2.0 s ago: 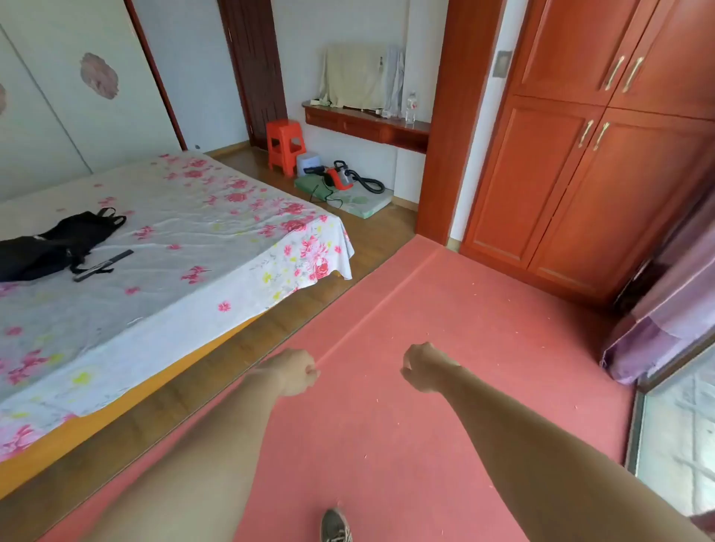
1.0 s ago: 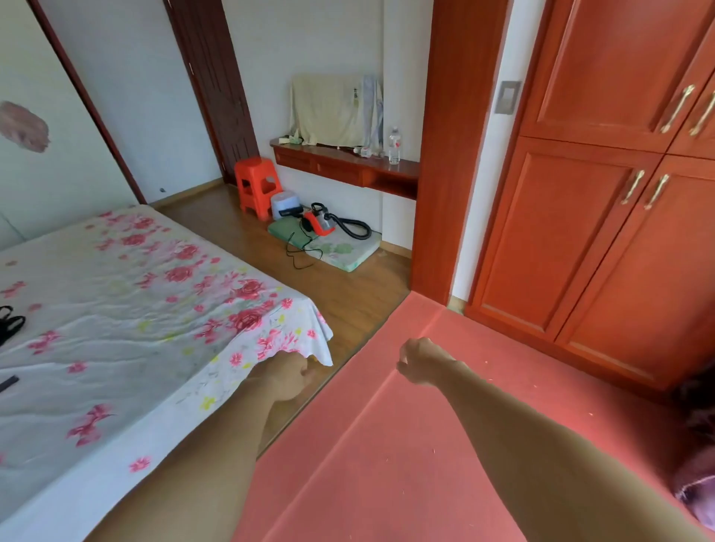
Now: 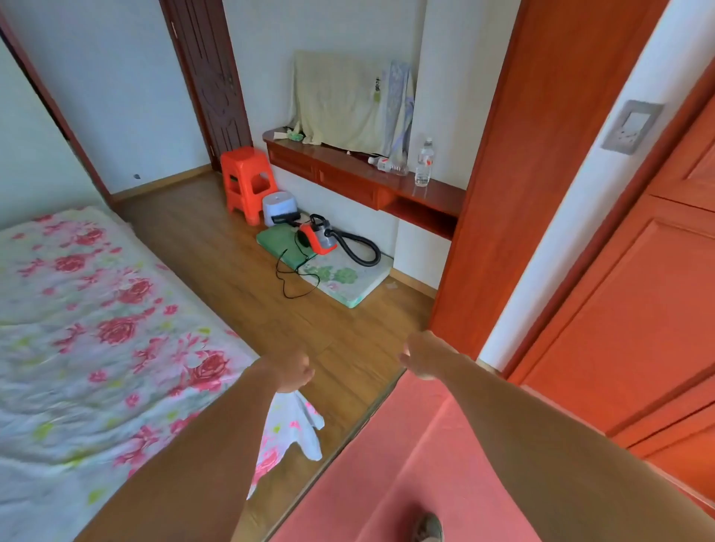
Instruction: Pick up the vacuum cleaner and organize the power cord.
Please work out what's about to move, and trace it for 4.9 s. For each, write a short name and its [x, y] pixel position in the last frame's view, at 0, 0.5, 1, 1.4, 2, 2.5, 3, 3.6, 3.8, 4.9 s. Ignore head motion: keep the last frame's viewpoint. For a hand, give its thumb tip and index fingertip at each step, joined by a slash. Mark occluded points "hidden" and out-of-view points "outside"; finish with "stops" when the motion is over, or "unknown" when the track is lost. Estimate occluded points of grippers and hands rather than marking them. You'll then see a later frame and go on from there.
left hand: [311, 368]/[296, 382] [331, 261]/[323, 270] [288, 235]/[286, 245] [244, 208]/[241, 215] [212, 179]/[215, 184] [209, 159]/[209, 166] [232, 139]/[228, 143] [260, 142]/[255, 139] [265, 144]/[259, 143] [293, 237]/[288, 234]
right hand: [400, 353]/[412, 360] [389, 253]/[398, 260] [343, 221]/[351, 220] [296, 188]/[302, 185] [258, 165]/[264, 161] [260, 158]/[262, 162] [265, 151]/[264, 150] [281, 156]/[281, 160] [278, 157]/[276, 162] [301, 253]/[303, 257]

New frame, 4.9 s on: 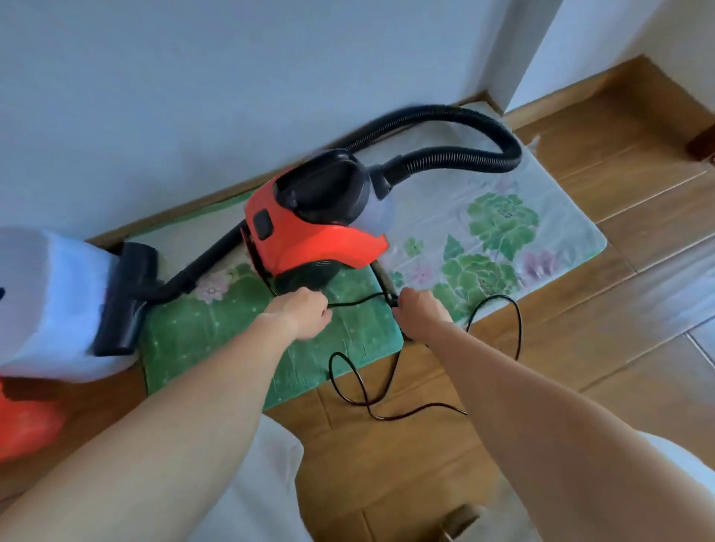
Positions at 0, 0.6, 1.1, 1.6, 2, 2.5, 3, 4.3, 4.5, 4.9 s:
black power cord: [391, 380] [391, 380] [387, 366] [387, 365] [397, 342] [386, 330] [362, 317] [379, 318] [416, 262] [443, 239]
left hand: [330, 307]/[312, 324] [329, 288]/[316, 301] [334, 294]/[324, 306] [330, 309]/[322, 309] [422, 306]/[411, 307] [379, 234]/[355, 246] [338, 178]/[328, 221] [353, 168]/[356, 210] [401, 216]/[403, 230] [405, 265]/[390, 289]
right hand: [399, 307]/[406, 307] [391, 298]/[389, 292] [389, 302]/[395, 297] [394, 308]/[385, 295] [408, 214]/[411, 199] [397, 215]/[422, 252] [406, 167]/[422, 219] [344, 251]/[364, 282] [415, 168]/[423, 207] [546, 87]/[535, 117]

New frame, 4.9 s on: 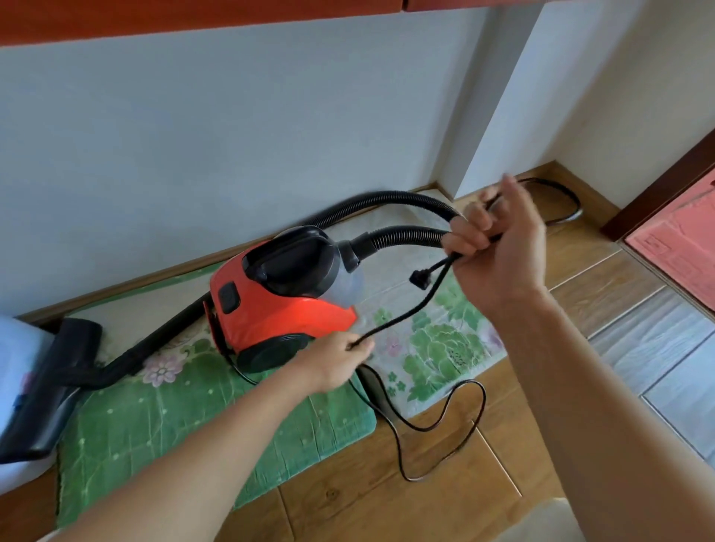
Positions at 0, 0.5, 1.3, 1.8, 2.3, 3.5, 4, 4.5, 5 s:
black power cord: [419, 311] [370, 338] [402, 234] [425, 271] [470, 294] [383, 315] [404, 272] [422, 267] [429, 298]
left hand: [377, 337]/[362, 363] [310, 266]/[302, 273] [345, 267]/[317, 299] [396, 312]/[351, 342] [295, 228]/[274, 271] [344, 257]/[313, 293] [367, 262]/[346, 310] [375, 294]/[339, 328] [323, 240]/[304, 281]
right hand: [492, 180]/[486, 203] [371, 259]/[381, 282] [475, 205]/[494, 242] [410, 225]/[416, 252] [486, 196]/[494, 242] [337, 287]/[350, 315] [368, 235]/[389, 272] [415, 211]/[407, 236] [387, 255]/[393, 274]

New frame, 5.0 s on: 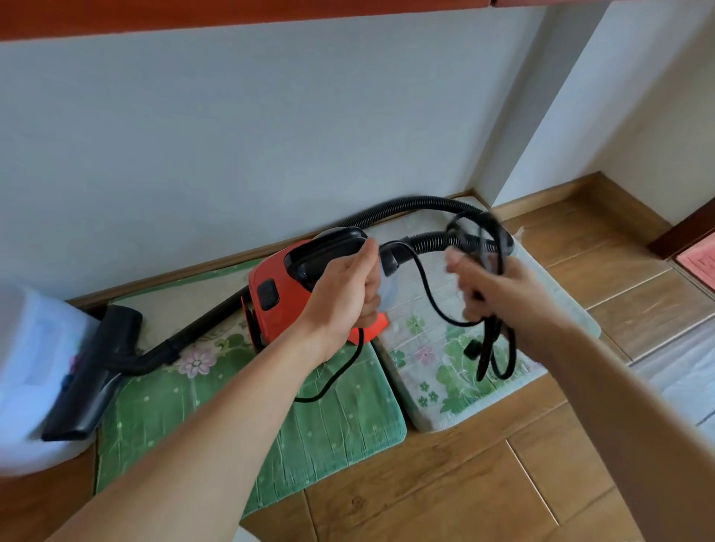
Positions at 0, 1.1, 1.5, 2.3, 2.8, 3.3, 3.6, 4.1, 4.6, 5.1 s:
red and black canister vacuum cleaner: [313, 286] [313, 286] [313, 286] [313, 286] [316, 297] [320, 356] [329, 402] [317, 410] [311, 397] [321, 398]
black power cord: [488, 307] [519, 268] [408, 324] [347, 350] [341, 376] [331, 350] [343, 350] [329, 355] [315, 355] [322, 357]
black vacuum wand with floor nozzle and hose: [209, 320] [209, 320] [209, 320] [209, 320] [209, 320] [209, 320] [209, 320] [209, 320] [238, 294] [280, 291]
left hand: [377, 242]/[357, 282] [389, 280]/[360, 321] [392, 324]/[373, 346] [306, 314]/[291, 333] [333, 254]/[325, 232] [348, 296]/[339, 303] [341, 340]/[355, 334] [304, 396]/[311, 369] [251, 306]/[238, 277] [290, 298]/[291, 290]
right hand: [446, 260]/[445, 281] [508, 229]/[518, 236] [370, 304]/[394, 310] [315, 369]/[337, 339] [323, 381]/[332, 368] [375, 346]/[368, 348] [368, 362]/[360, 339] [352, 366]/[350, 344] [331, 366]/[324, 347] [337, 363]/[331, 343]

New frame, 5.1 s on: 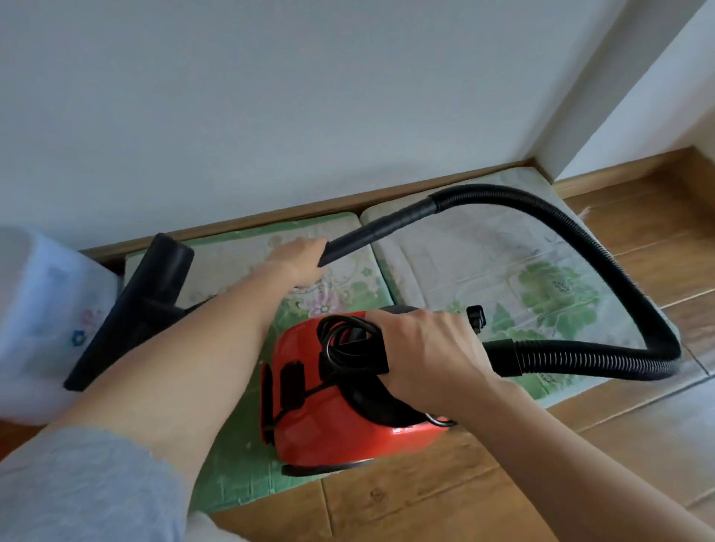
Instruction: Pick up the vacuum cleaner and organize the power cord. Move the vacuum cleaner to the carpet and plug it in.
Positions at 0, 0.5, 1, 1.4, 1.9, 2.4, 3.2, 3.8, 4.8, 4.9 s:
red and black canister vacuum cleaner: [352, 393] [368, 392] [365, 405] [377, 413] [386, 419] outside hidden hidden hidden hidden
black power cord: [355, 344] [365, 319] [366, 321] [449, 413] [466, 423] hidden hidden hidden hidden hidden
black vacuum wand with floor nozzle and hose: [307, 259] [345, 298] [336, 351] [352, 356] [357, 368] hidden hidden hidden hidden hidden
left hand: [317, 267]/[318, 259] [372, 280]/[353, 306] [367, 236]/[360, 268] [384, 360]/[379, 310] [385, 352]/[389, 317] outside unknown
right hand: [374, 354]/[368, 328] [388, 348]/[389, 285] [391, 350]/[390, 309] [401, 349]/[405, 325] [416, 357]/[415, 320] outside unknown

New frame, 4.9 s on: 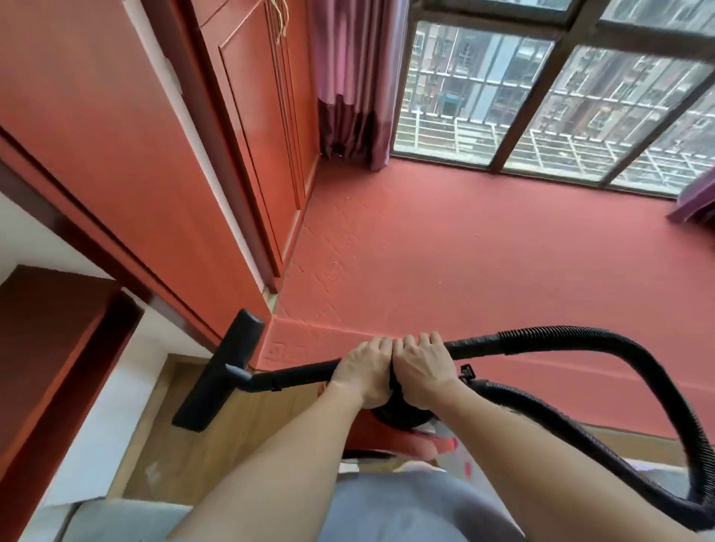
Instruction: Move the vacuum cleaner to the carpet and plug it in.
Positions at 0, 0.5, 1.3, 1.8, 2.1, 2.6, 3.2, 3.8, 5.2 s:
red and black canister vacuum cleaner: [391, 422] [406, 313] [381, 239] [366, 262] [354, 274] [351, 286] [351, 284] [351, 285] [351, 236]
black power cord: [465, 375] [469, 287] [426, 230] [395, 263] [382, 276] [376, 281] [370, 287] [370, 287] [353, 232]
black vacuum wand with floor nozzle and hose: [366, 362] [387, 278] [372, 228] [353, 258] [342, 271] [342, 281] [353, 270] [340, 275] [335, 227]
left hand: [387, 374]/[390, 346] [404, 288]/[406, 271] [381, 235]/[383, 225] [360, 267]/[363, 258] [349, 278]/[353, 271] [349, 289]/[355, 282] [350, 289]/[356, 283] [350, 287]/[355, 285] [347, 218]/[351, 228]
right hand: [406, 372]/[402, 348] [421, 285]/[420, 271] [396, 237]/[395, 230] [374, 264]/[371, 258] [362, 276]/[361, 273] [364, 294]/[363, 284] [364, 270]/[371, 270] [347, 272]/[354, 271] [350, 236]/[351, 235]

